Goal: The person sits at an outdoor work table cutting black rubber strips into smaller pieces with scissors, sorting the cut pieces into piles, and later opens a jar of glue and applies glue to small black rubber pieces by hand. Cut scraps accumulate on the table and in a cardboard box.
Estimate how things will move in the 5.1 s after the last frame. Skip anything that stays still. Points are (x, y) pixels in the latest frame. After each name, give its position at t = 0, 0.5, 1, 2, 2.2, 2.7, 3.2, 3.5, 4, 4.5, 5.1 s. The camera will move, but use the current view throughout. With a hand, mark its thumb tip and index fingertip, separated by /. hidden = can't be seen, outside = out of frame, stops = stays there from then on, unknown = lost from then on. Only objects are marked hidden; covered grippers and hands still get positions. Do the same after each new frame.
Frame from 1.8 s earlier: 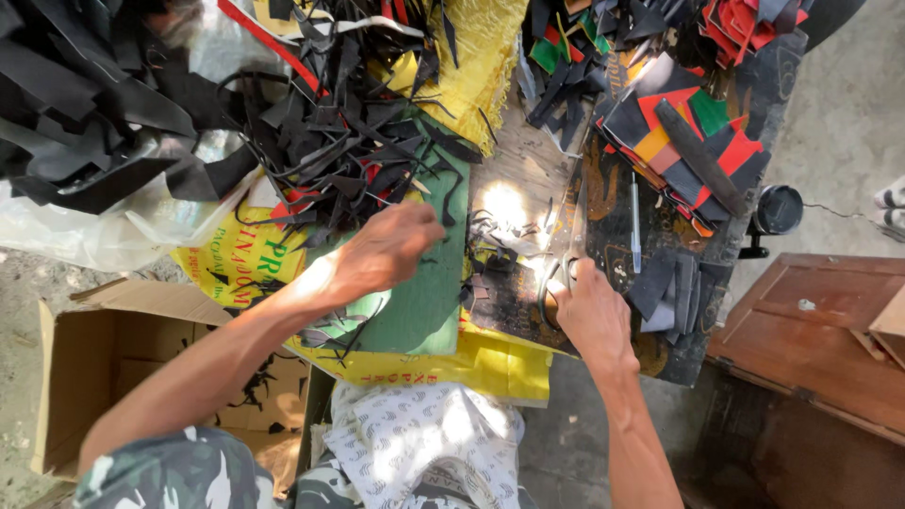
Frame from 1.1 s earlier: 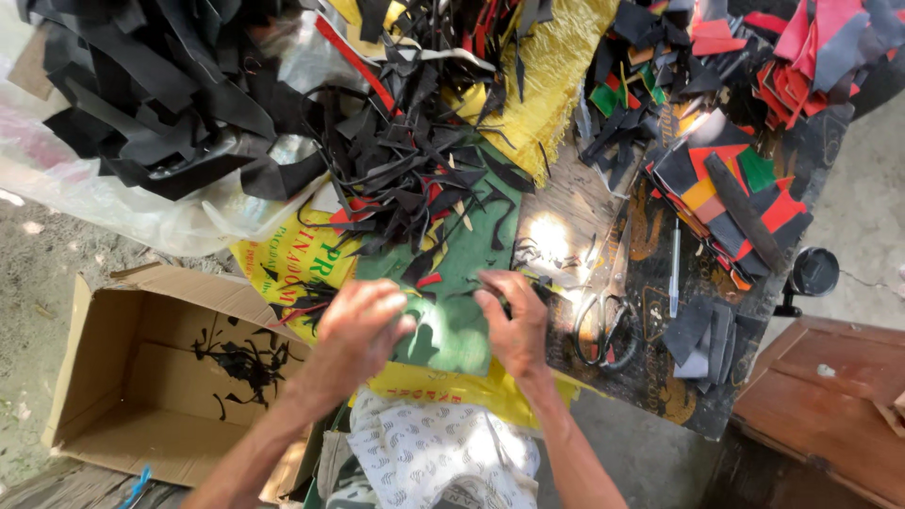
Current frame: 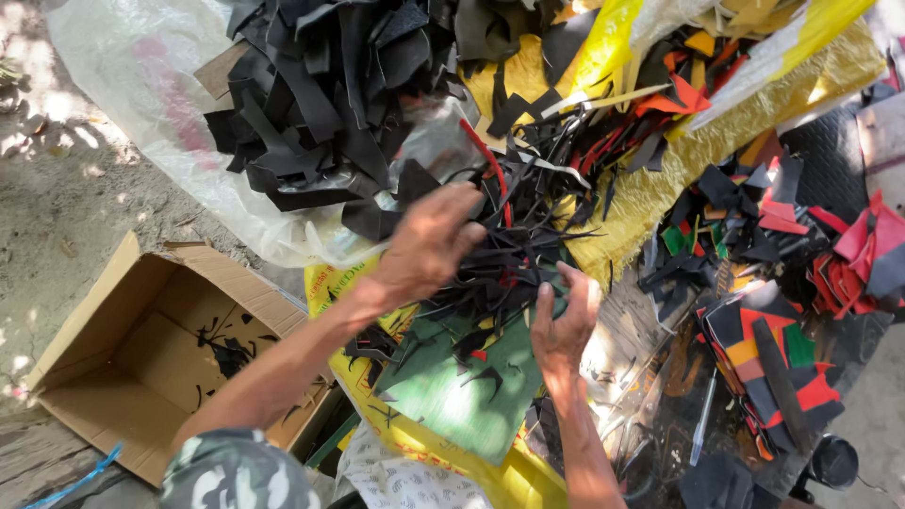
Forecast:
bunch of thin black rubber scraps: (498, 262) (478, 241) (475, 267) (492, 249) (483, 269) (502, 272) (499, 267) (497, 262) (499, 259) (486, 266) (474, 259)
heap of large black rubber offcuts: (325, 99) (325, 99) (325, 99) (321, 74) (311, 78) (317, 88) stops
curved black rubber offcut: (385, 209) (409, 147) (394, 203) (208, 169) (218, 199) stops
left hand: (473, 238)/(471, 200) (404, 146)/(406, 125) (391, 242)/(380, 214) (330, 89)/(333, 76) (380, 117)/(385, 106) (471, 197)/(477, 180) (511, 206)/(524, 196) (507, 99)/(516, 88) (468, 161)/(481, 159) (497, 197)/(499, 189) (405, 281)/(421, 244)
right hand: (543, 283)/(559, 262) (486, 191)/(481, 168) (443, 203)/(458, 177) (516, 162)/(498, 146) (526, 227)/(501, 206) (607, 460)/(608, 396) (654, 444)/(657, 425) (587, 274)/(604, 250) (574, 237)/(582, 203) (496, 294)/(526, 256) (516, 239)/(526, 219)

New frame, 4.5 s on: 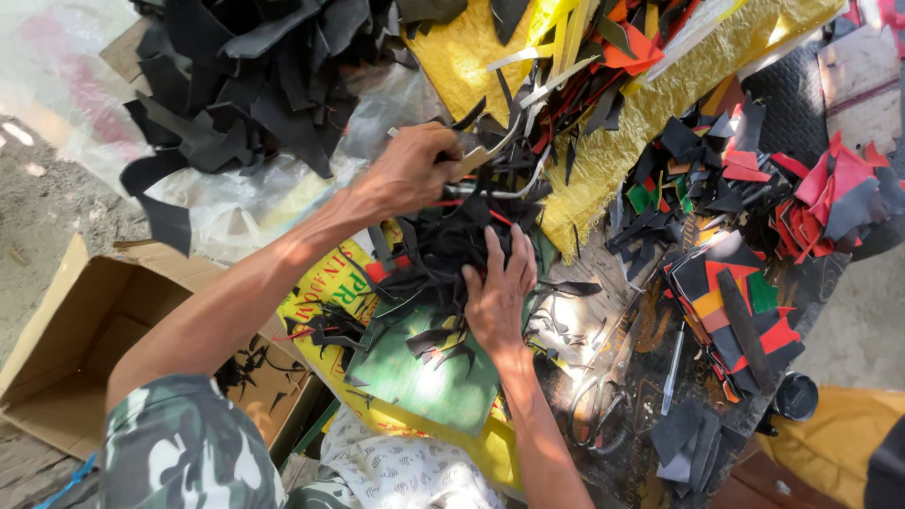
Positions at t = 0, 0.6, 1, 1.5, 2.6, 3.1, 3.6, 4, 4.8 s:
black-handled scissors: (605, 396) (605, 396) (605, 396) (605, 396) (522, 420) (515, 413) (508, 412) (507, 399) (517, 366)
small black rubber piece: hidden hidden (517, 207) (449, 200) (492, 202) (501, 203) (497, 187) (510, 201) (525, 247)
bunch of thin black rubber scraps: (452, 243) (440, 237) (456, 249) (474, 274) stops
left hand: (456, 172)/(457, 164) (373, 266)/(384, 227) (407, 212)/(418, 189) (454, 221)/(453, 197) (499, 219)/(492, 179) (508, 223)/(507, 178) (499, 209)/(497, 166) (506, 217)/(506, 177) (527, 266)/(530, 226)
right hand: (465, 271)/(490, 230) (480, 213)/(488, 192) (526, 226)/(518, 209) (575, 368)/(583, 355) (483, 403)/(491, 411) (479, 411)/(485, 396) (475, 408)/(481, 393) (473, 396)/(481, 384) (475, 362)/(488, 353)

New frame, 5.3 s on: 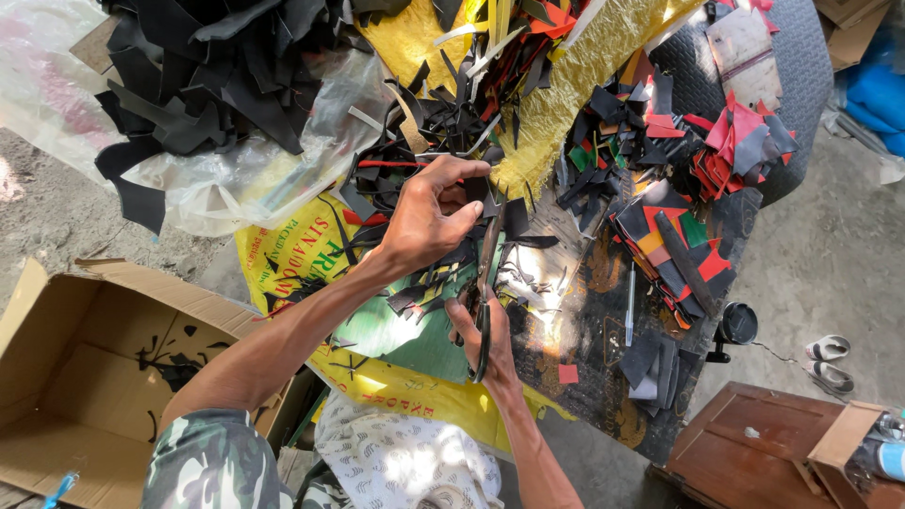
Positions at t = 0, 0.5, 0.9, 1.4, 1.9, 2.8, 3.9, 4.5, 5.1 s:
black-handled scissors: (484, 291) (476, 294) (489, 293) (471, 292) (473, 292) (484, 266) (470, 279) stops
glass jar of amber glue: hidden hidden outside outside outside outside outside (659, 464) (649, 294)
glue-crusted jar lid: hidden hidden hidden hidden hidden hidden outside (697, 484) (680, 278)
small black rubber piece: (478, 189) (472, 192) (459, 189) (464, 184) (465, 190) (456, 190) (455, 196) (465, 200) (464, 200)
left hand: (477, 205)/(488, 169) (470, 211)/(480, 175) (461, 209)/(461, 165) (462, 202)/(468, 168) (464, 206)/(472, 171) (453, 203)/(462, 169) (450, 210)/(461, 180) (462, 212)/(473, 183) (461, 213)/(470, 183)
right hand: (448, 303)/(459, 309) (456, 300)/(455, 313) (461, 301)/(464, 325) (444, 319)/(449, 321) (452, 307)/(456, 324) (458, 292)/(500, 292) (687, 506)/(660, 449) outside/(755, 501) (681, 301)/(642, 268)

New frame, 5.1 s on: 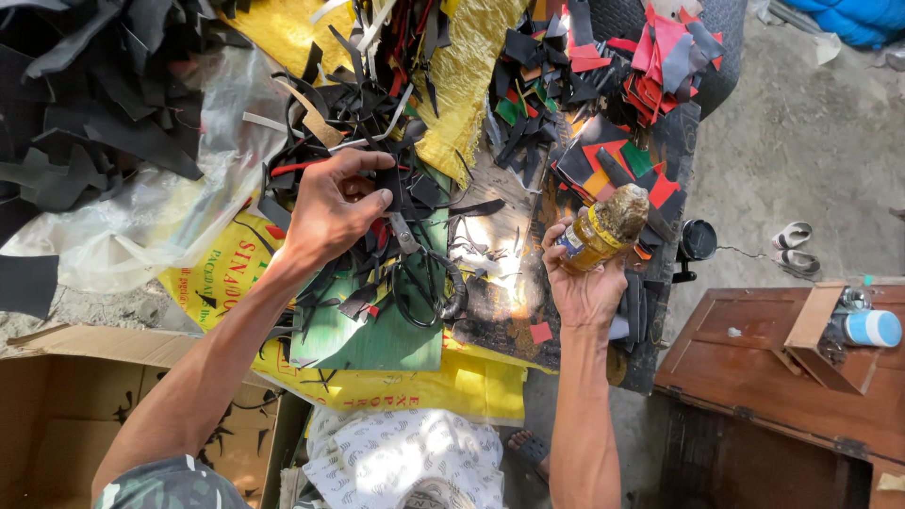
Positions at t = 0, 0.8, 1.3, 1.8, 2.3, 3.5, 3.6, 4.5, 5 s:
black-handled scissors: (419, 266) (419, 266) (419, 266) (417, 259) (461, 255) (425, 265) (427, 267) stops
glass jar of amber glue: (593, 238) (589, 248) (580, 251) stops
glue-crusted jar lid: (624, 212) (613, 239) (607, 243) stops
small black rubber piece: (387, 182) (323, 172) (318, 154) (323, 151) (359, 152) (398, 155) (399, 158) (406, 161) (406, 165)
left hand: (387, 197)/(390, 163) (322, 186)/(324, 158) (321, 173)/(303, 132) (325, 164)/(317, 153) (362, 171)/(356, 132) (399, 179)/(396, 130) (400, 182)/(397, 132) (406, 183)/(407, 137) (407, 184)/(409, 139)
right hand: (631, 234)/(588, 210) (583, 254)/(621, 229) (625, 270)/(643, 267) (433, 301)/(450, 262) (436, 307)/(442, 295) (402, 279)/(415, 280) (406, 279)/(416, 281) (424, 288)/(425, 290) (426, 286)/(427, 296)

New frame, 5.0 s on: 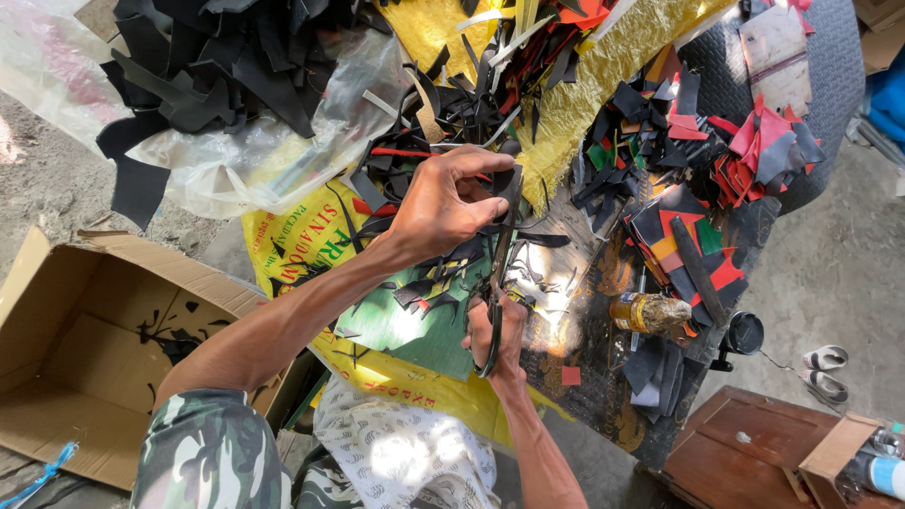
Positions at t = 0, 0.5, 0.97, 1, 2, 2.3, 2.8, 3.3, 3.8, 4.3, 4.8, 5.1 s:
black-handled scissors: (495, 286) (494, 287) (502, 289) (502, 289) (500, 295) (500, 294) (500, 300) (505, 300) (526, 302) (545, 289) stops
glass jar of amber glue: (636, 312) (636, 312) (636, 312) (636, 312) (636, 312) (636, 312) (636, 312) (636, 312) (636, 312) (636, 312) (630, 300) (593, 253)
glue-crusted jar lid: (669, 312) (669, 312) (669, 312) (669, 312) (669, 312) (669, 312) (669, 312) (669, 312) (669, 312) (669, 312) (684, 307) (653, 258)
small black rubber piece: (503, 185) (502, 186) (503, 208) (504, 208) (498, 209) (501, 211) (506, 209) (501, 201) (485, 183) (477, 190) (466, 214) hidden
left hand: (499, 203)/(513, 163) (500, 201)/(513, 168) (500, 223)/(512, 190) (500, 223)/(512, 191) (496, 224)/(506, 195) (498, 226)/(508, 196) (501, 211)/(502, 197) (497, 207)/(496, 196) (484, 192)/(482, 174) (473, 197)/(472, 188) (470, 211)/(483, 199) (545, 229)/(559, 216)
right hand: (478, 302)/(474, 311) (471, 295)/(469, 312) (478, 291)/(472, 305) (479, 292)/(473, 305) (472, 306)/(473, 312) (470, 300)/(471, 311) (467, 302)/(467, 311) (456, 306)/(462, 313) (466, 288)/(488, 305) (582, 305)/(591, 303) (652, 294)/(665, 284) (622, 259)/(630, 238)

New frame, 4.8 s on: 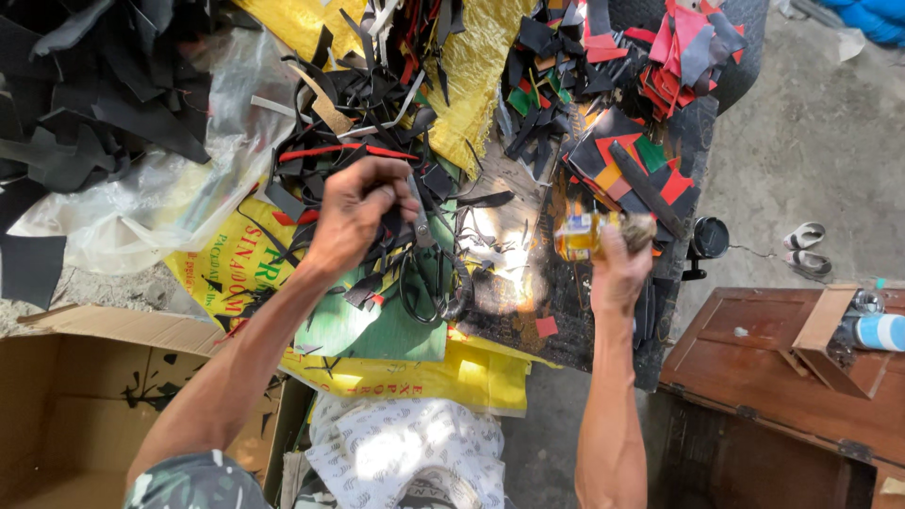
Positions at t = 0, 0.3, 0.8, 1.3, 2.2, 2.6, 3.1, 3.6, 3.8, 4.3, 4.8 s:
glass jar of amber glue: (585, 236) (533, 201) (502, 206) (456, 206) (485, 201) (476, 183) (475, 179) (431, 156) (443, 157) (462, 158) (476, 187)
glue-crusted jar lid: (635, 230) (589, 191) (551, 196) (569, 244) hidden hidden hidden (548, 265) (547, 266) (558, 247) (534, 192)
left hand: (397, 190)/(408, 175) (477, 190)/(492, 172) (476, 170)/(499, 179) (462, 150)/(473, 170) (480, 147)/(504, 163) (461, 133)/(493, 168) (456, 129)/(480, 169) (412, 113)/(449, 142) (424, 112)/(454, 151) (434, 121)/(467, 147) (463, 167)/(464, 178)
right hand: (603, 226)/(616, 212) (562, 200)/(567, 176) (513, 184)/(523, 176) (545, 246)/(577, 226) (463, 254)/(481, 207) (485, 256)/(494, 211) (511, 247)/(498, 214) (600, 267)/(603, 241) (537, 289)/(561, 248) (536, 267)/(566, 235) (518, 220)/(541, 169)

